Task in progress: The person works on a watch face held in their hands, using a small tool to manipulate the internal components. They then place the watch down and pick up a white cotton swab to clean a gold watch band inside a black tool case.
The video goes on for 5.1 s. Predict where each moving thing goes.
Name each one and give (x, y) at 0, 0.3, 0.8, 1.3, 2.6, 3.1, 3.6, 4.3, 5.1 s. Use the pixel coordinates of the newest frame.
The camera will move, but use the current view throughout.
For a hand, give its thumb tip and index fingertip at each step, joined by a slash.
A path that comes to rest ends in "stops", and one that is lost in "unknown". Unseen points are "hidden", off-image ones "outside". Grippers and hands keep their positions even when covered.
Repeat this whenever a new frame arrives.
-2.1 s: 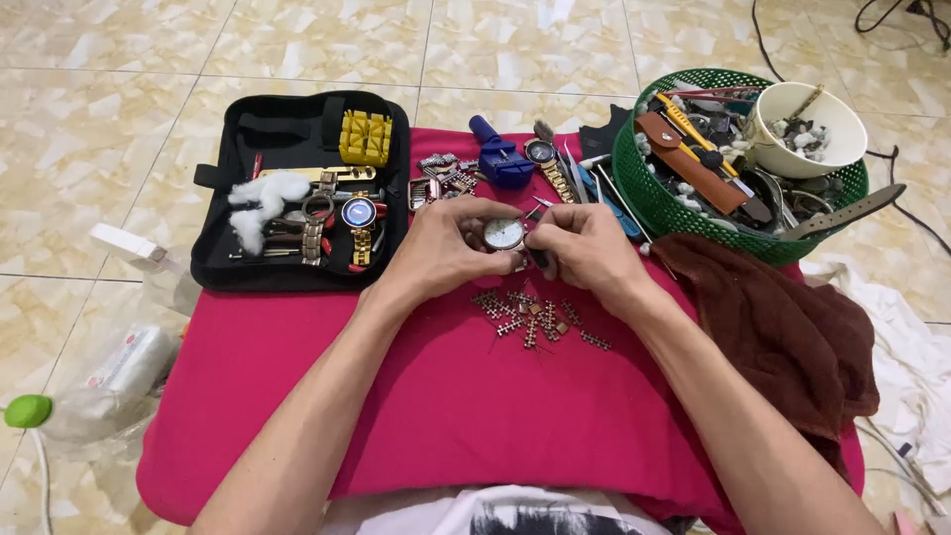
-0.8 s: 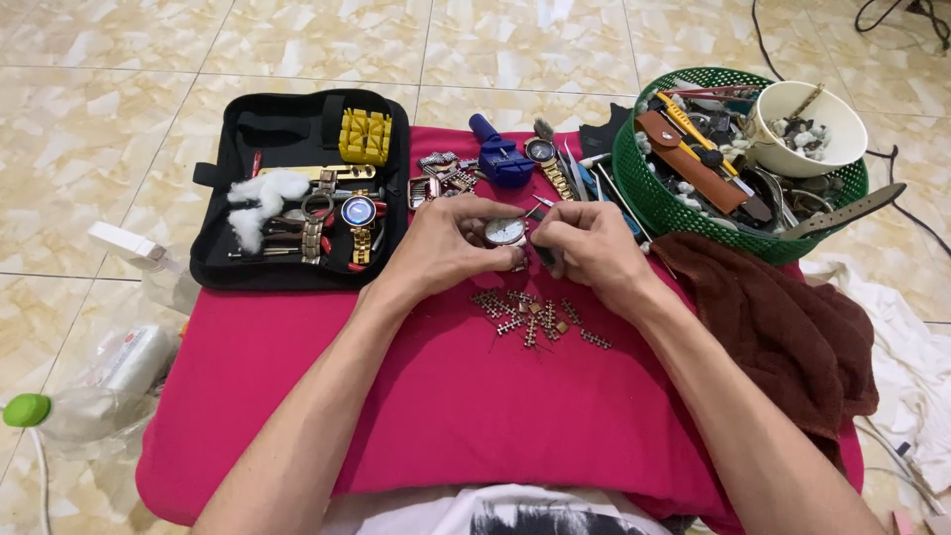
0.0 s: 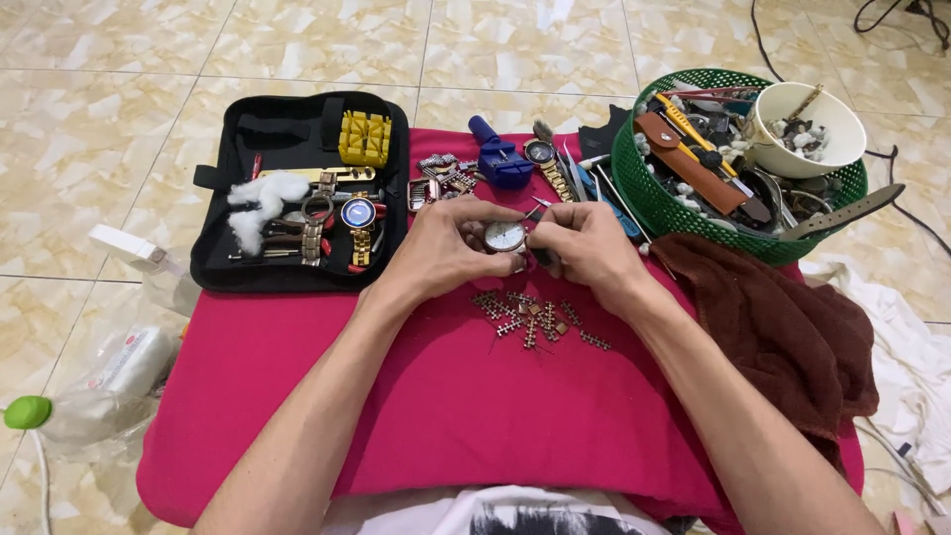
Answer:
left hand: (517, 266)/(523, 218) (517, 266)/(523, 217) (515, 267)/(524, 218) (514, 267)/(523, 218) (522, 240)/(529, 213) (522, 245)/(530, 219) (521, 245)/(530, 218) (512, 223)/(525, 206) (506, 206)/(524, 188)
right hand: (528, 241)/(532, 252) (527, 246)/(533, 259) (527, 241)/(534, 254) (526, 243)/(533, 256) (538, 226)/(535, 235) (536, 224)/(533, 237) (536, 223)/(531, 234) (550, 213)/(546, 218) (535, 225)/(530, 222)

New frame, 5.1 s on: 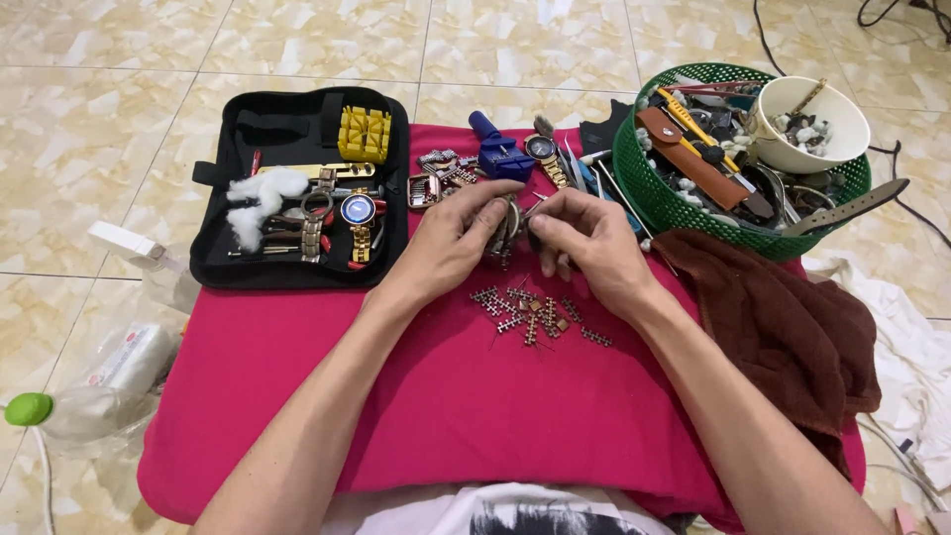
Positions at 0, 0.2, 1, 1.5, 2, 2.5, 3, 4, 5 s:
left hand: (506, 202)/(525, 184) (499, 207)/(506, 194) (515, 236)/(521, 213) (519, 239)/(519, 218) (517, 242)/(522, 218) stops
right hand: (535, 221)/(531, 218) (533, 226)/(527, 223) (541, 210)/(538, 211) (535, 216)/(534, 216) (531, 216)/(531, 224) (537, 216)/(537, 224) (536, 214)/(538, 224) (539, 212)/(535, 218) (541, 228)/(539, 237)

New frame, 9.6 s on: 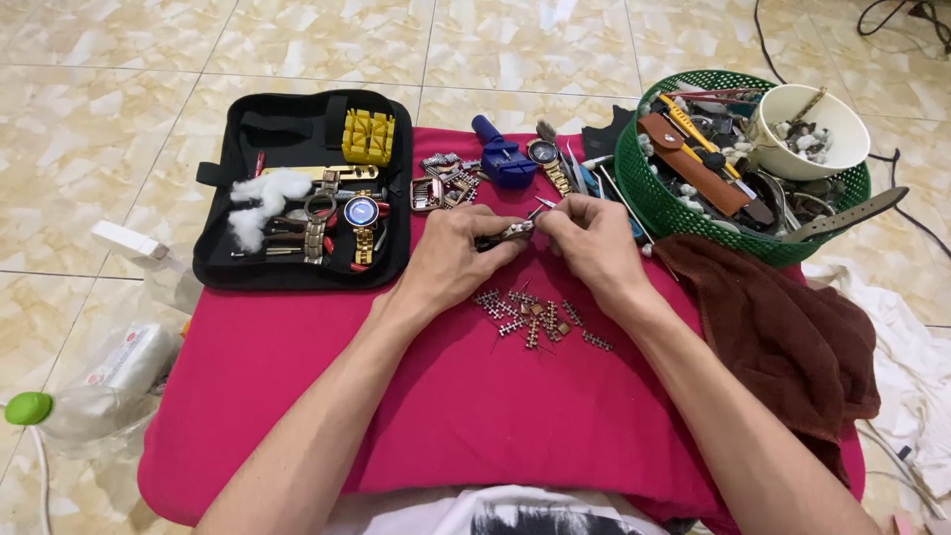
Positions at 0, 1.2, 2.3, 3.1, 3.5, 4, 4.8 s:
right hand: (540, 221)/(539, 233) (544, 221)/(543, 233) (543, 229)/(545, 238) (542, 237)/(549, 242) (540, 243)/(547, 249) (543, 218)/(543, 223) (546, 224)/(549, 207)

